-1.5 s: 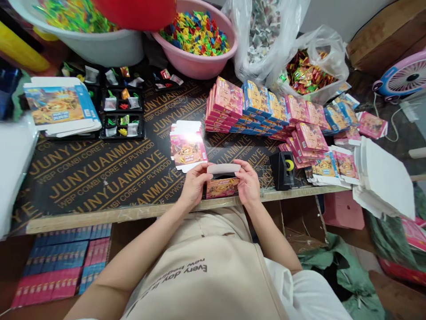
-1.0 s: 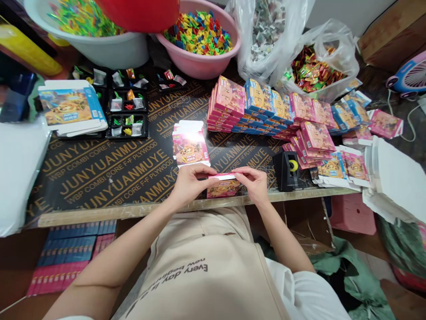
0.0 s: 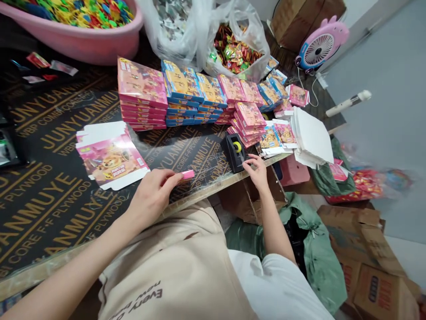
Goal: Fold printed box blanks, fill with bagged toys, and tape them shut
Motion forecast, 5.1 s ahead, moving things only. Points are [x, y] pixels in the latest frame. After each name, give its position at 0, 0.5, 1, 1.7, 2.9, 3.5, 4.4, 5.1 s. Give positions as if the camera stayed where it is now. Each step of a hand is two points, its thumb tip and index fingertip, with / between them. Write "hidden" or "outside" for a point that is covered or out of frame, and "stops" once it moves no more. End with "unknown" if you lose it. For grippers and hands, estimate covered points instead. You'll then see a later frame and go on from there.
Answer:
pink printed toy box: [180, 180] [179, 176] [180, 176] [152, 170] [98, 109] stops
pink printed toy box: [112, 157] [112, 157] [112, 157] [112, 157] [86, 179] [157, 175] [160, 181] [169, 182]
left hand: [171, 183]/[183, 175] [171, 181]/[183, 177] [170, 181]/[180, 173] [140, 178]/[155, 171] [82, 206]/[97, 168] [142, 187]/[150, 179] [152, 178]/[154, 175] [156, 190]/[173, 186]
right hand: [244, 163]/[244, 164] [245, 170]/[245, 174] [193, 187]/[186, 182] [183, 164]/[179, 163] [70, 189]/[82, 168] [160, 177]/[163, 171] [178, 174]/[177, 171] [249, 162]/[248, 161]

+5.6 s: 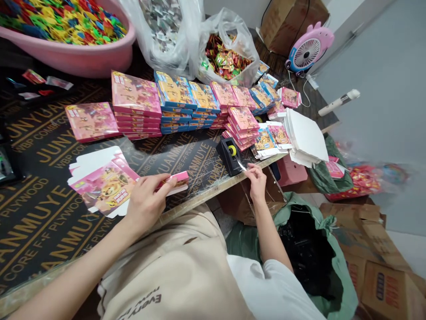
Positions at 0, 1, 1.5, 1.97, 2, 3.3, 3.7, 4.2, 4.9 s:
pink printed toy box: [170, 183] [170, 181] [118, 195] [121, 190] [125, 189] [59, 219] [116, 212] [142, 194] [152, 186]
black tray of bagged toys: [7, 167] [7, 167] [7, 167] [7, 167] [7, 167] [137, 168] [168, 188] [166, 173] [171, 182]
left hand: [164, 188]/[178, 180] [169, 189]/[178, 181] [111, 211]/[134, 206] [151, 197]/[130, 168] [151, 196]/[131, 169] [94, 226]/[52, 188] [140, 220]/[134, 181] [156, 202]/[147, 173] [168, 201]/[161, 163]
right hand: [245, 170]/[245, 174] [180, 184]/[173, 190] [166, 155]/[167, 169] outside outside [139, 185]/[109, 156] [167, 203]/[136, 181] [166, 177]/[165, 166] [175, 169]/[170, 163]

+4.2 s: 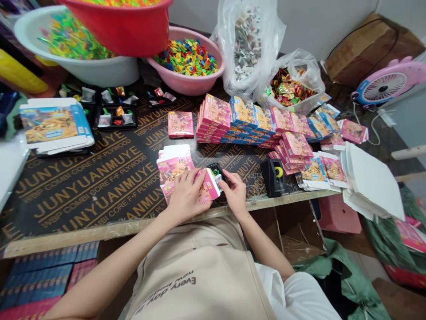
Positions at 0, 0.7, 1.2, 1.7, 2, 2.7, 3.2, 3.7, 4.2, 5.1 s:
pink printed toy box: [202, 188] [216, 184] [217, 193] [217, 195] [217, 195] [224, 184] [228, 183] [231, 183] [232, 183] [182, 119]
black tray of bagged toys: [216, 175] [223, 184] hidden hidden hidden hidden hidden hidden hidden hidden
left hand: [207, 198]/[207, 171] [223, 200]/[224, 167] [209, 183]/[207, 182] [210, 189]/[211, 189] [213, 187]/[209, 186] [220, 187]/[229, 183] [221, 186]/[242, 182] [226, 186]/[236, 181] [227, 186]/[235, 184] [179, 138]/[183, 130]
right hand: [220, 180]/[220, 170] [233, 176]/[228, 169] [230, 177]/[227, 173] [232, 182]/[228, 184] [226, 183]/[226, 183] [277, 188]/[277, 182] [288, 193]/[287, 195] [286, 197]/[284, 197] [238, 189]/[230, 187] [176, 180]/[178, 164]

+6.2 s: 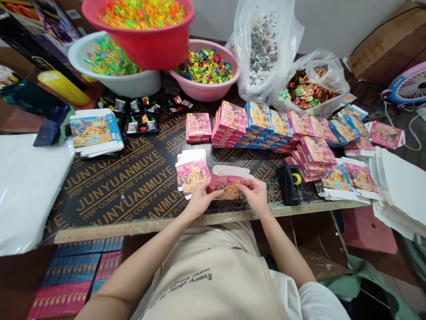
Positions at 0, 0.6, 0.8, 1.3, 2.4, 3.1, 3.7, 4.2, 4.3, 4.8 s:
pink printed toy box: [230, 183] [230, 188] [231, 185] [229, 186] [232, 187] [243, 183] [246, 184] [245, 183] [246, 182] [241, 180]
left hand: [227, 191]/[227, 186] [222, 183]/[227, 184] [227, 182]/[227, 182] [220, 191]/[225, 187] [224, 189]/[231, 188] [229, 183]/[247, 179] [231, 185]/[251, 182] [231, 186]/[248, 177] [232, 186]/[246, 178] [237, 185]/[243, 184]
right hand: [235, 184]/[235, 181] [251, 183]/[243, 183] [246, 182]/[241, 181] [284, 206]/[283, 189] [238, 187]/[233, 187] [306, 199]/[305, 199] [303, 207]/[301, 210] [254, 196]/[246, 189] [246, 193]/[237, 189] [245, 187]/[245, 193]

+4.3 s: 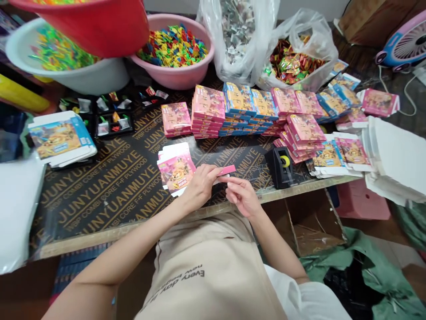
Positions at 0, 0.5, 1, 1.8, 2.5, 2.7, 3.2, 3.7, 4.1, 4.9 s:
pink printed toy box: [222, 173] [222, 172] [168, 182] [129, 185] [124, 169] [146, 181] [185, 195] [198, 186] [202, 185] [216, 177]
black tray of bagged toys: [152, 96] [152, 96] [152, 96] [148, 99] [139, 150] [165, 171] [208, 192] [218, 175] [215, 176] hidden
left hand: [213, 178]/[225, 169] [218, 176]/[225, 174] [161, 198]/[171, 188] [135, 191]/[142, 163] [145, 177]/[111, 151] [160, 190]/[144, 160] [193, 206]/[195, 179] [208, 198]/[201, 165] [211, 196]/[204, 165] [225, 118]/[212, 97]
right hand: [227, 184]/[219, 180] [228, 178]/[229, 184] [152, 137]/[145, 118] [160, 112]/[135, 90] [153, 161]/[120, 139] [173, 183]/[147, 161] [206, 204]/[186, 176] [210, 179]/[216, 157] [215, 177]/[213, 162] [229, 172]/[229, 167]

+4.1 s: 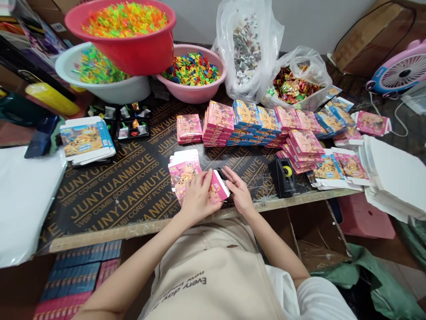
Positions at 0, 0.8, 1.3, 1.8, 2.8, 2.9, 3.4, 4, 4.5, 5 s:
pink printed toy box: [211, 188] [223, 182] [223, 183] [223, 183] [221, 183] [224, 183] [225, 193] [223, 197] [224, 196] [227, 197]
pink printed toy box: [220, 116] [224, 115] [222, 114] [177, 107] [185, 123] stops
left hand: [218, 200]/[214, 170] [234, 130]/[224, 111] [231, 126]/[219, 116] [186, 116]/[168, 106] [223, 196]/[223, 167] [226, 198]/[226, 167] [213, 182]/[217, 180] [215, 186]/[216, 185] [219, 189]/[217, 188] [211, 199]/[218, 201]
right hand: [224, 181]/[221, 168] [235, 178]/[235, 173] [234, 177]/[233, 175] [234, 177]/[233, 175] [239, 179]/[225, 179] [246, 177]/[231, 173] [227, 179]/[230, 180] [236, 182]/[230, 183] [230, 188]/[228, 186] [234, 196]/[231, 195]

